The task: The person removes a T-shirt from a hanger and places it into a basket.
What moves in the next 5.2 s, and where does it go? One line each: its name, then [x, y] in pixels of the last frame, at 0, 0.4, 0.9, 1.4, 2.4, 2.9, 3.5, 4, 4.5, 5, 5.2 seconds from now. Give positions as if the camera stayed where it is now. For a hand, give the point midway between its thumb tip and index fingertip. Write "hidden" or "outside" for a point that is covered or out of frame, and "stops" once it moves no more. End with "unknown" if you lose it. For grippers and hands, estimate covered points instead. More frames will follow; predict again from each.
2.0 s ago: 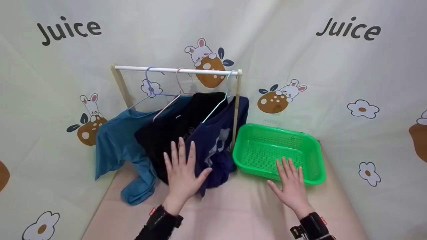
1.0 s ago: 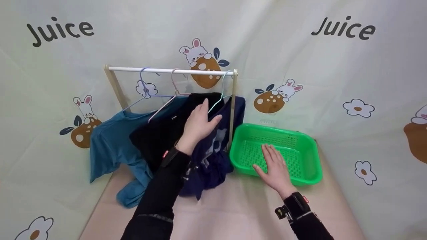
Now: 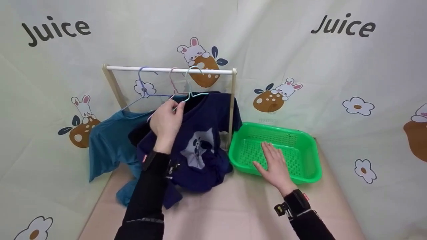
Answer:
navy T-shirt with grey print: [199, 143] [190, 150] [188, 156] [203, 164] [218, 167] [225, 171] [229, 183] [227, 188] [224, 189] stops
light blue hanger: [190, 97] [179, 118] [179, 130] [199, 139] [188, 138] [185, 135] [203, 141] [201, 136] [178, 131] [176, 121] [183, 109]
left hand: [179, 108] [164, 130] [164, 140] [188, 144] [182, 140] [176, 140] [196, 143] [193, 141] [171, 137] [169, 124] [178, 113]
right hand: [255, 155] [253, 155] [252, 148] [255, 151] [293, 153] [304, 153] [272, 168] [267, 179] [278, 187] stops

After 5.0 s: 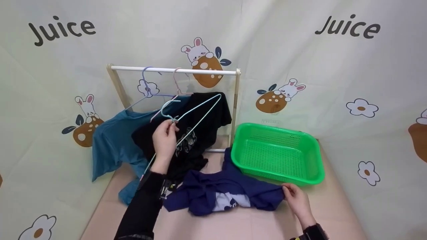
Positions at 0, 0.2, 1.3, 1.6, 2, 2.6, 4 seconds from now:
light blue hanger: [179, 121] [186, 109] [205, 96] [208, 99] stops
left hand: [172, 124] [181, 113] [199, 97] [201, 102] [203, 106] [207, 126] [188, 159]
right hand: [280, 188] [281, 187] [273, 186] [258, 184] [235, 192] [229, 198] [253, 170]

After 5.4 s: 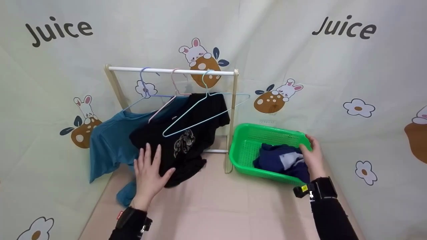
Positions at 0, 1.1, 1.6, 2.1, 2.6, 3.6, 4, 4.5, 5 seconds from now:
black T-shirt: [178, 140] [178, 140] [178, 140] [178, 140] [178, 140] [179, 137] [173, 148] [168, 160] [170, 168]
pink hanger: [175, 96] [175, 96] [175, 96] [175, 96] [175, 96] [168, 88] [165, 104] [166, 125] [163, 140]
left hand: [164, 159] [156, 140] [158, 129] [166, 116] [166, 109] [156, 104] [152, 115] [152, 135] [151, 149]
right hand: [303, 141] [309, 158] [286, 169] [283, 173] [281, 171] [264, 171] [261, 171] [258, 170] [257, 172]

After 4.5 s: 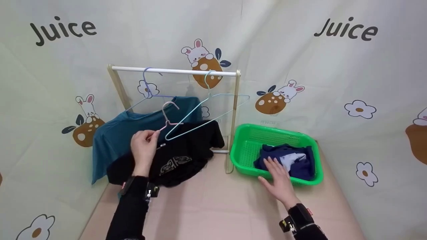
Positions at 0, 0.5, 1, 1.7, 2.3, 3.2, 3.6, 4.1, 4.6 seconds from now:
black T-shirt: [171, 157] [172, 166] [175, 170] [188, 173] [201, 176] [217, 177] [220, 177] [219, 181] [219, 187]
pink hanger: [167, 125] [165, 139] [169, 152] [196, 163] [207, 166] [204, 163] [207, 162] [210, 161] [218, 165]
left hand: [154, 134] [152, 149] [157, 160] [181, 167] [194, 169] [189, 166] [186, 165] [194, 166] [204, 169]
right hand: [259, 170] [258, 172] [254, 174] [243, 176] [244, 177] [278, 171] [284, 169] [273, 172] [257, 178]

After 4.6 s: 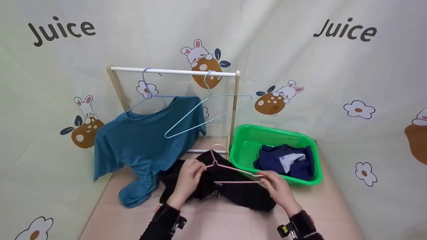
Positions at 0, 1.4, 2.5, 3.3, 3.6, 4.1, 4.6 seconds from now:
pink hanger: [218, 166] [252, 156] [216, 142] [166, 113] [178, 104] [202, 95] [222, 98]
left hand: [203, 170] [188, 161] [169, 167] [134, 156] [144, 148] [165, 133] [181, 129]
right hand: [257, 178] [293, 175] [284, 168] [277, 171] [271, 174] [263, 178] [250, 182]

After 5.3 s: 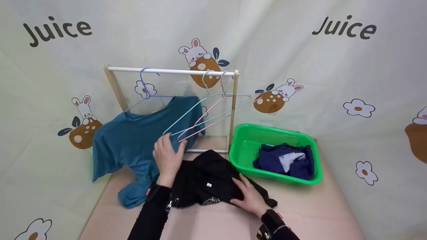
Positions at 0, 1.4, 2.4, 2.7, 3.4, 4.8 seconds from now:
black T-shirt: [212, 183] [207, 182] [269, 130] [269, 138] [260, 146] [260, 146]
left hand: [176, 139] [173, 167] [167, 175] [166, 175] [161, 169] [147, 112]
right hand: [230, 191] [235, 183] [296, 111] [285, 118] [272, 155] [271, 175]

